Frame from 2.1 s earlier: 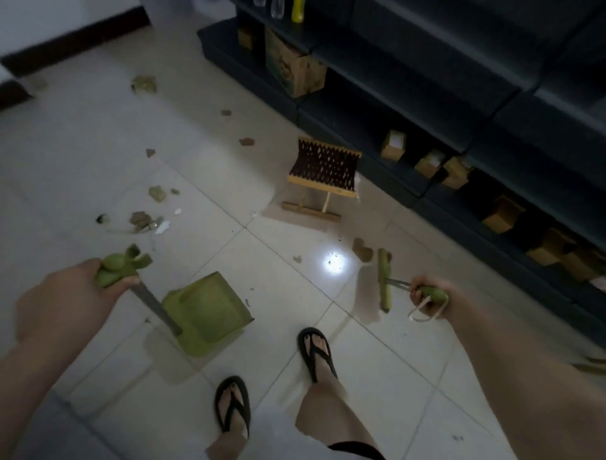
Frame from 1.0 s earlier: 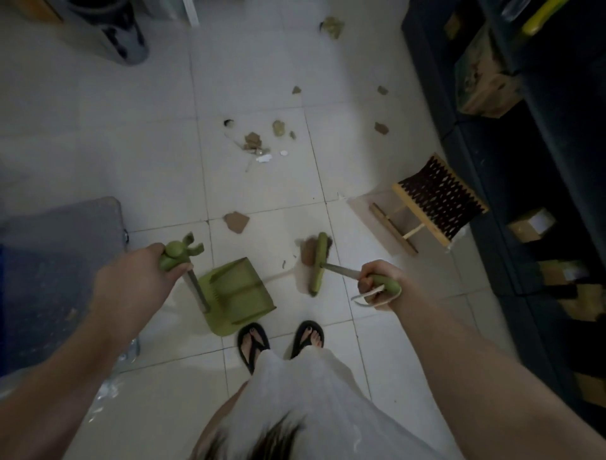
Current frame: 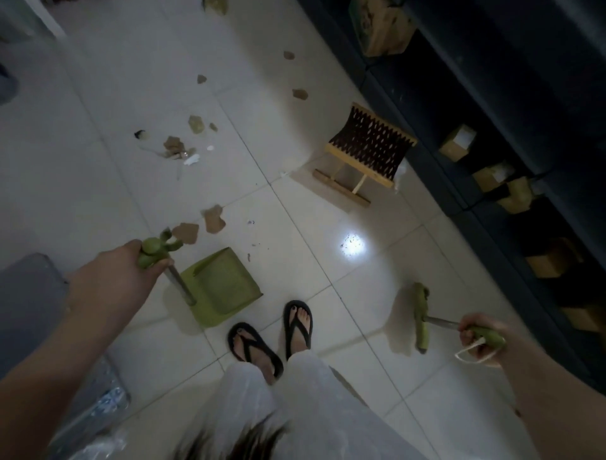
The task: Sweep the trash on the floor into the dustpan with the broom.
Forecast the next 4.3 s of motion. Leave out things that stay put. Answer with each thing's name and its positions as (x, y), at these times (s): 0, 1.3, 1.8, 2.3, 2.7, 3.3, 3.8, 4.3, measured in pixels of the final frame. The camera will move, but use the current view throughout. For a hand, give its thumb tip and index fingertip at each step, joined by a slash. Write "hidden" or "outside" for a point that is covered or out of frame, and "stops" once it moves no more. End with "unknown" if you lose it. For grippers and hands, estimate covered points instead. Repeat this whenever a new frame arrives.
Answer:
green broom: (427, 320) (240, 245) (252, 311) (148, 213) (97, 138) (69, 272) (2, 157) (13, 97)
green long-handled dustpan: (218, 287) (153, 322) (48, 297) outside outside outside outside outside
notched brown cardboard scrap: (213, 219) (213, 219) (213, 219) (213, 219) (136, 163) (100, 141) stops
angular brown cardboard scrap: (187, 232) (187, 232) (187, 232) (187, 232) (187, 232) (187, 232) (112, 205) (60, 128)
left hand: (170, 257)/(145, 265) (81, 296)/(58, 301) outside outside outside outside outside outside
right hand: (463, 332)/(470, 332) (281, 272)/(284, 272) (253, 285)/(251, 286) (156, 191)/(152, 186) (126, 153)/(131, 149) (87, 234)/(94, 243) (5, 154)/outside (36, 112)/(49, 111)

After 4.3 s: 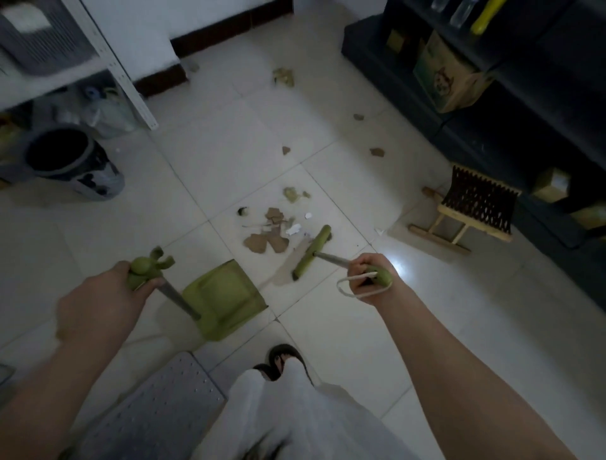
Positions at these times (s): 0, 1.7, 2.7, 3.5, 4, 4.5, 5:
green broom: (320, 254) (304, 172) (420, 86) (336, 107) (367, 69) (383, 25) (348, 32)
green long-handled dustpan: (222, 301) (263, 134) (331, 86) (302, 65) (292, 55) (309, 41) (305, 33)
pile of paper and plastic scraps: (277, 226) (276, 168) (244, 227) stops
angular brown cardboard scrap: (256, 243) (249, 241) (231, 249) stops
left hand: (162, 276)/(131, 288) (214, 103)/(191, 110) (310, 66)/(294, 71) (263, 42)/(251, 46) (251, 34)/(234, 35) (271, 20)/(251, 37) (278, 21)/(271, 33)
right hand: (351, 268)/(359, 265) (337, 196)/(341, 195) (428, 102)/(431, 98) (371, 112)/(376, 102) (395, 70)/(400, 60) (405, 30)/(405, 24) (360, 49)/(361, 40)

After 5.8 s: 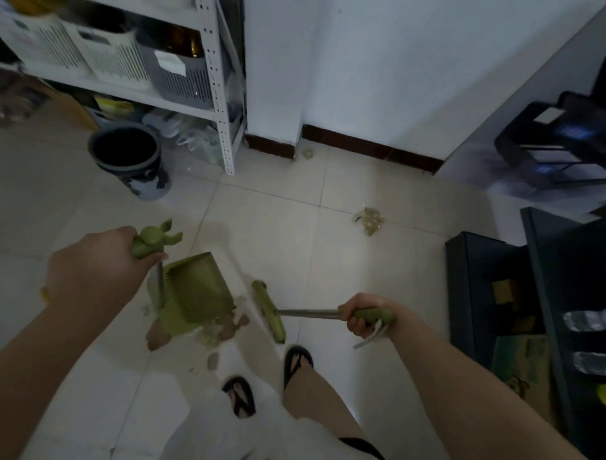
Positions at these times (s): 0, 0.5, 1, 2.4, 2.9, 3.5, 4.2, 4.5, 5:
green broom: (284, 312) (396, 195) (399, 187) (354, 81) (338, 99) (316, 145) (312, 134) (312, 174) (294, 242)
green long-handled dustpan: (192, 294) (298, 229) (349, 203) (329, 111) (317, 115) (302, 133) (323, 210) (361, 232) (370, 293)
pile of paper and plastic scraps: (208, 334) (208, 334) (208, 334) (208, 334) (208, 334) (208, 334) (208, 334) (208, 334) (269, 284)
left hand: (162, 256)/(130, 264) (258, 193)/(233, 203) (316, 182)/(291, 195) (301, 95)/(286, 112) (299, 112)/(289, 131) (282, 132)/(275, 150) (315, 242)/(329, 264) (376, 271)/(398, 296) (391, 332)/(410, 350)
right hand: (346, 323)/(345, 318) (410, 214)/(413, 212) (421, 208)/(422, 205) (371, 93)/(372, 88) (359, 109)/(361, 103) (351, 134)/(349, 130) (325, 143)/(327, 133) (320, 186)/(324, 175) (288, 227)/(290, 213)

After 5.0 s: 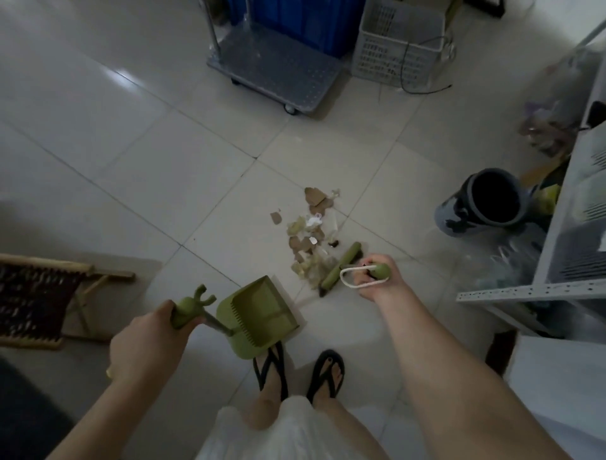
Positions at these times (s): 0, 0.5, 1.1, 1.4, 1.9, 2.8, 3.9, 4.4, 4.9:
green broom: (345, 267) (319, 215) (357, 151) (353, 176) (314, 241) (263, 250) (230, 272) (269, 272) (301, 340)
green long-handled dustpan: (256, 317) (237, 271) (291, 256) (294, 257) (283, 270) (265, 320) (243, 379) (299, 391) outside
pile of paper and plastic scraps: (312, 242) (295, 228) (323, 203) (323, 205) (300, 251) (270, 306) (242, 365) (290, 378) outside
notched brown cardboard scrap: hidden hidden hidden hidden hidden hidden (241, 274) (283, 275) (287, 284)
angular brown cardboard scrap: (314, 197) (314, 197) (314, 197) (332, 173) hidden hidden (276, 268) stops
left hand: (205, 312)/(177, 325) (199, 280)/(175, 297) (259, 277)/(243, 300) (256, 271)/(242, 288) (248, 257)/(233, 272) (215, 374)/(207, 390) outside outside outside
right hand: (364, 269)/(378, 269) (340, 241)/(341, 236) (387, 176)/(390, 172) (380, 212)/(375, 204) (351, 271)/(354, 266) (307, 249)/(305, 249) (274, 232)/(266, 232) (314, 228)/(304, 235) (342, 277)/(322, 289)

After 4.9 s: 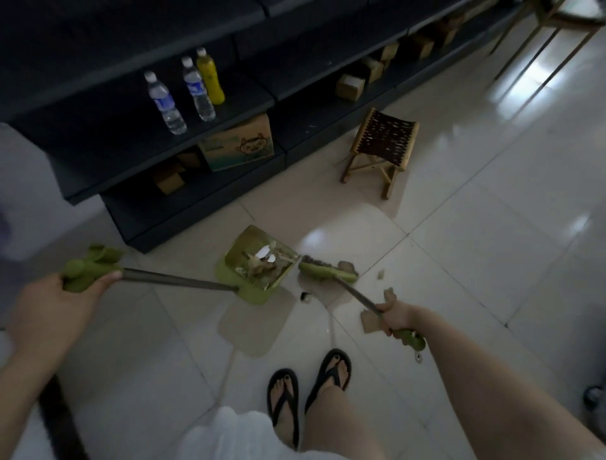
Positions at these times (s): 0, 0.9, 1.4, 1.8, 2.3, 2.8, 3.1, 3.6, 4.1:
green broom: (339, 280) (427, 302) (479, 304) (452, 338) (399, 404) (409, 390) (417, 387) (349, 392) (287, 435)
green long-handled dustpan: (256, 266) (305, 327) (357, 384) (370, 422) (362, 413) (364, 430) (352, 447) outside outside
pile of paper and plastic scraps: (262, 261) (309, 320) (368, 380) (378, 418) (368, 407) (366, 419) (355, 435) outside outside
notched brown cardboard scrap: (380, 286) (356, 298) (324, 298) stops
angular brown cardboard scrap: (371, 322) (371, 322) (371, 322) (421, 353) (405, 382) (387, 415) (376, 429) outside outside
left hand: (112, 275)/(90, 290) (232, 346)/(195, 369) (305, 442)/outside (333, 450)/outside (346, 430)/(330, 447) outside outside outside outside
right hand: (392, 332)/(376, 316) (548, 350)/(503, 318) (528, 332)/(530, 329) (496, 371)/(498, 365) (467, 453)/(436, 423) (496, 404)/(461, 381) (493, 399)/(468, 376) (423, 421)/(397, 387) (347, 419)/(354, 403)

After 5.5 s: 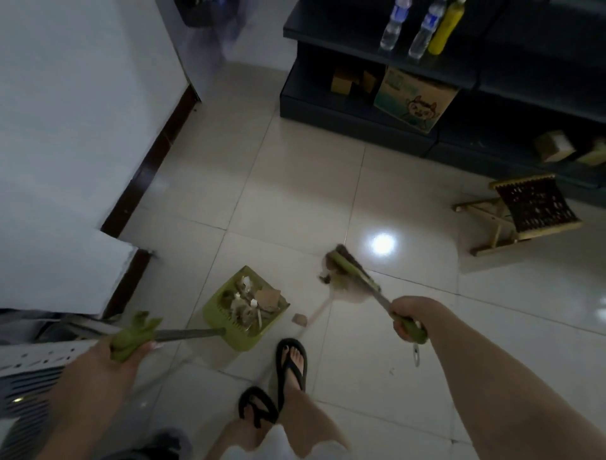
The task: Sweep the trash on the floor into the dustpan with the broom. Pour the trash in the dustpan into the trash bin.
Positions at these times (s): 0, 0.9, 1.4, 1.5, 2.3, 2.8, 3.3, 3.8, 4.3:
green broom: (363, 279) (256, 304) (311, 341) (321, 344) (327, 360) outside outside outside outside
green long-handled dustpan: (243, 309) (200, 428) outside outside outside outside outside outside outside
pile of paper and plastic scraps: (249, 304) (206, 419) outside outside outside outside outside outside outside
notched brown cardboard scrap: (335, 263) (259, 339) (294, 362) (301, 370) (297, 374) hidden hidden hidden hidden
angular brown cardboard scrap: (269, 300) (226, 411) (266, 450) (274, 459) (302, 454) hidden hidden hidden hidden
left hand: (150, 342)/(130, 351) outside outside outside outside outside outside outside outside
right hand: (395, 315)/(397, 320) (301, 327)/(308, 330) (389, 345)/(394, 342) (409, 352)/(415, 350) (386, 406)/(391, 399) outside outside outside outside

